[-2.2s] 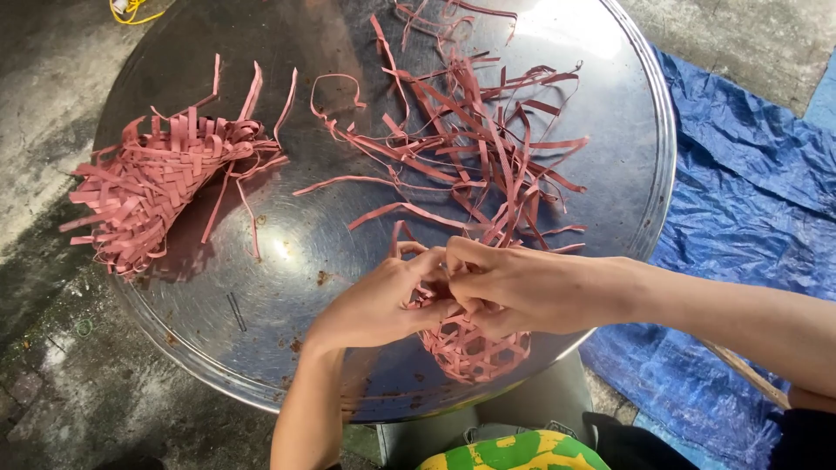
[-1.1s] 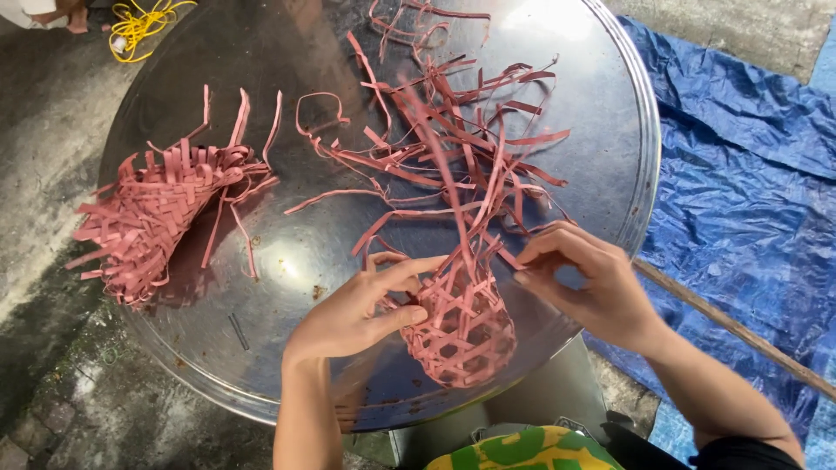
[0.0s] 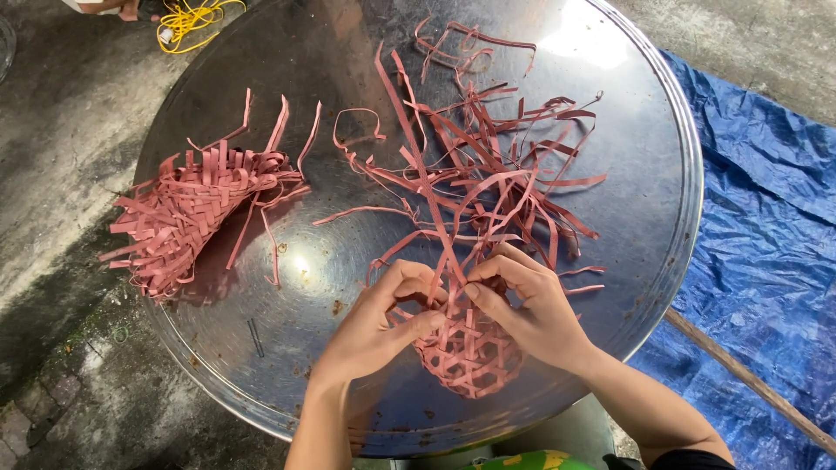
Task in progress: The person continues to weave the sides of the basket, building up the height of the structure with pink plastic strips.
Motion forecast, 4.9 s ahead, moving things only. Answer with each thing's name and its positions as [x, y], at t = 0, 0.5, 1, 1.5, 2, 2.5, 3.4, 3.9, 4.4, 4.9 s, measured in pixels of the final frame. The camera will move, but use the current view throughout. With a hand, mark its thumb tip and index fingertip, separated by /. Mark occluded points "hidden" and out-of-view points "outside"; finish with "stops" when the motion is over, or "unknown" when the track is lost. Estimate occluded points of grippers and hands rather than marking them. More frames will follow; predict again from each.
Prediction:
pink open-weave basket: [468, 342] [457, 344] [439, 350] [442, 354] [457, 363] [455, 368] [462, 368] [465, 366] [465, 368] [454, 354]
left hand: [444, 313]/[440, 279] [420, 308]/[425, 281] [415, 298]/[418, 274] [410, 306]/[418, 271] [428, 332]/[435, 282] [419, 336]/[443, 279] [433, 341]/[450, 287] [437, 339]/[443, 287] [438, 312]/[427, 297] [429, 307]/[425, 292]
right hand: [468, 285]/[466, 287] [462, 282]/[460, 281] [447, 284]/[451, 283] [447, 289]/[452, 290] [440, 321]/[453, 326] [433, 331]/[459, 325] [435, 329]/[448, 323] [445, 305]/[443, 299] [454, 305]/[454, 315] [460, 305]/[450, 307]

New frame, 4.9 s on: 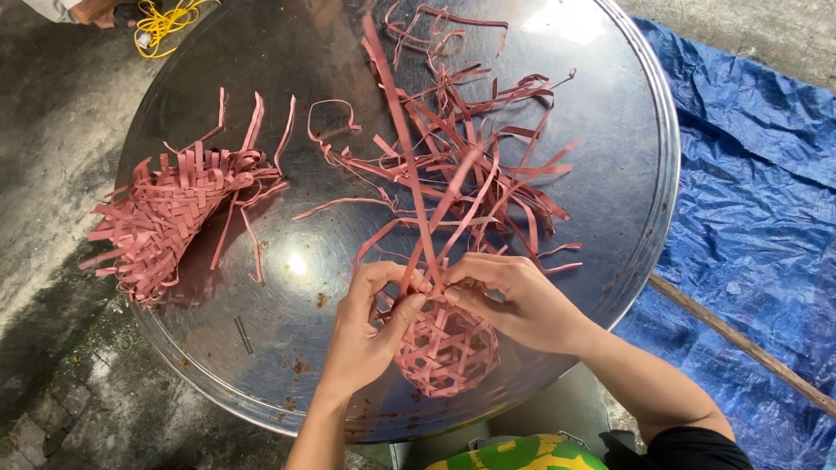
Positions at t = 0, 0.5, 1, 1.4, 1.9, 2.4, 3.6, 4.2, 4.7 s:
left hand: [418, 298]/[412, 283] [418, 288]/[407, 275] [418, 290]/[419, 260] [419, 287]/[420, 266] [395, 273]/[401, 262] [400, 277]/[393, 252] [407, 310]/[411, 315] [470, 439]/[404, 314] [455, 419]/[404, 309]
right hand: [447, 294]/[438, 296] [444, 285]/[436, 293] [441, 287]/[436, 277] [444, 293]/[437, 284] [441, 286]/[441, 285] [438, 286]/[439, 287] [448, 287]/[448, 288] [446, 289]/[456, 296] [445, 292]/[460, 296]

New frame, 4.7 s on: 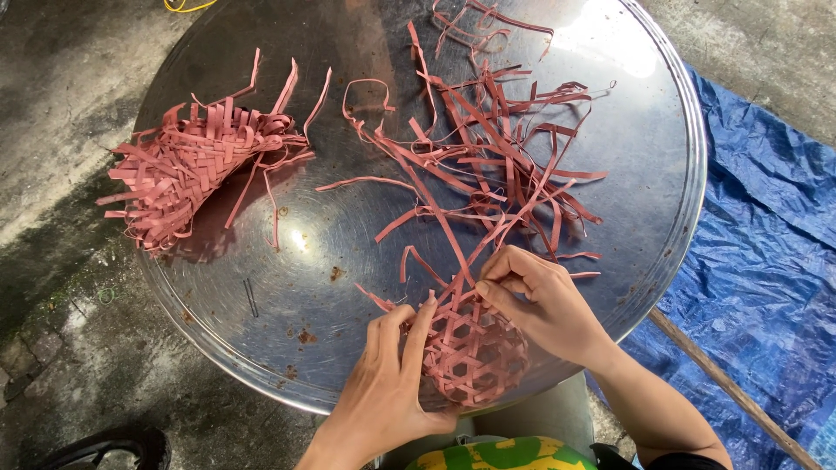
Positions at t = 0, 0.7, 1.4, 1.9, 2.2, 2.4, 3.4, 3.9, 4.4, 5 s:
pink open-weave basket: [473, 347] [465, 314] [462, 312] [462, 301] [456, 307] [456, 307] [460, 295] stops
left hand: [465, 415]/[430, 300] [426, 349]/[424, 279] [445, 277]/[441, 268] [441, 285]/[430, 286] [436, 285]/[437, 288] [435, 293]/[436, 298] [446, 301]/[438, 297] [452, 301]/[436, 301] [455, 309]/[444, 303] [451, 298]/[443, 289]
right hand: [479, 288]/[492, 294] [485, 280]/[491, 285] [464, 275]/[464, 277] [473, 311]/[470, 309] [463, 311]/[455, 319] [464, 311]/[454, 317] [455, 321]/[459, 320] [452, 324]/[464, 320] [466, 322]/[477, 333] [458, 322]/[471, 318]

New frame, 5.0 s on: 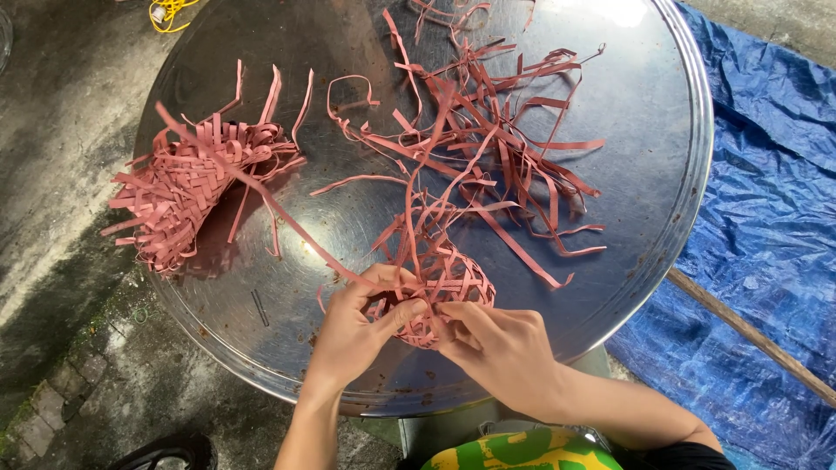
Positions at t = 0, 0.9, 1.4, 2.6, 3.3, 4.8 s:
pink open-weave basket: [439, 292] [429, 318] [424, 326] [425, 330] [422, 331] [414, 314]
left hand: [425, 300]/[418, 290] [416, 303]/[412, 283] [417, 307]/[413, 284] [417, 301]/[411, 307] [409, 301]/[408, 313] [399, 311]/[400, 317]
right hand: [435, 323]/[446, 318] [433, 294]/[421, 292] [438, 305]/[426, 307] [430, 299]/[416, 312] [422, 306]/[423, 308] [420, 287]/[415, 286]

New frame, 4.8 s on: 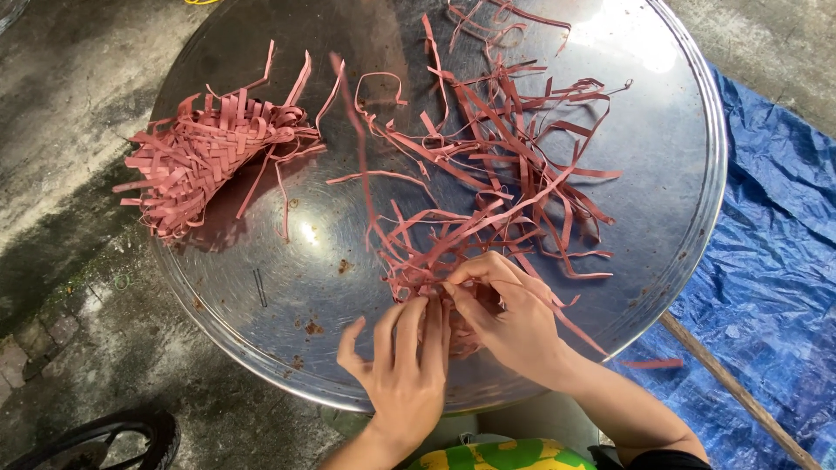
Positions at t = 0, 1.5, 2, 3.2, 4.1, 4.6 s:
pink open-weave basket: [449, 311] [463, 317] [462, 317] [469, 318] [462, 325] [477, 322]
left hand: [437, 306]/[437, 312] [449, 301]/[449, 272] [459, 305]/[446, 269] [458, 311]/[447, 276] [445, 306]/[448, 289] [504, 361]/[455, 285]
right hand: [456, 285]/[451, 285] [474, 291]/[473, 281] [476, 290]/[465, 292] [473, 276]/[465, 252] [476, 282]/[456, 288] [473, 280]/[472, 259]

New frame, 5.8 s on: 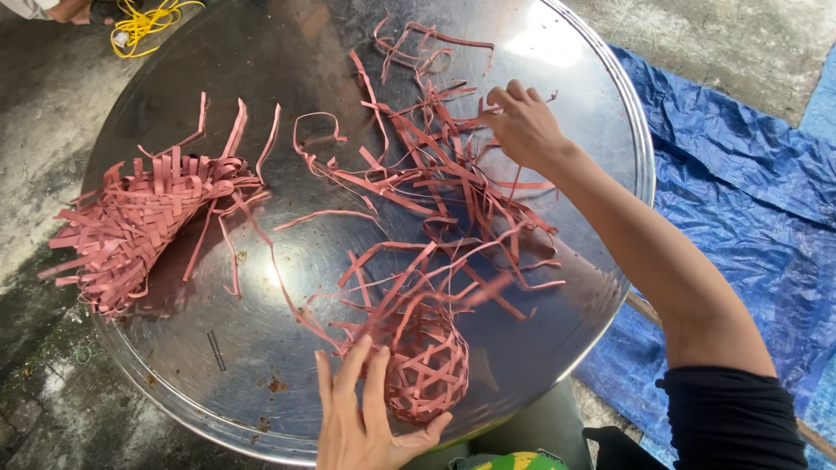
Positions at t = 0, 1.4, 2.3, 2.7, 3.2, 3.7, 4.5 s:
pink open-weave basket: [423, 366] [422, 359] [426, 354] [426, 354] [429, 354] stops
tangle of loose pink strips: [451, 163] [451, 163] [465, 156] [468, 157] [458, 170] [442, 161] [442, 161]
single pink plastic strip: hidden hidden hidden hidden [487, 140] [489, 172] [492, 235]
left hand: [447, 415]/[384, 349] [448, 408]/[382, 345] [450, 403]/[385, 340] [449, 407]/[386, 338] [453, 407]/[388, 335] [459, 400]/[392, 328] [456, 396]/[392, 330]
right hand: [492, 126]/[476, 118] [491, 114]/[498, 119] [483, 132]/[493, 143] [491, 145]/[495, 148] [473, 132]/[472, 145] unknown

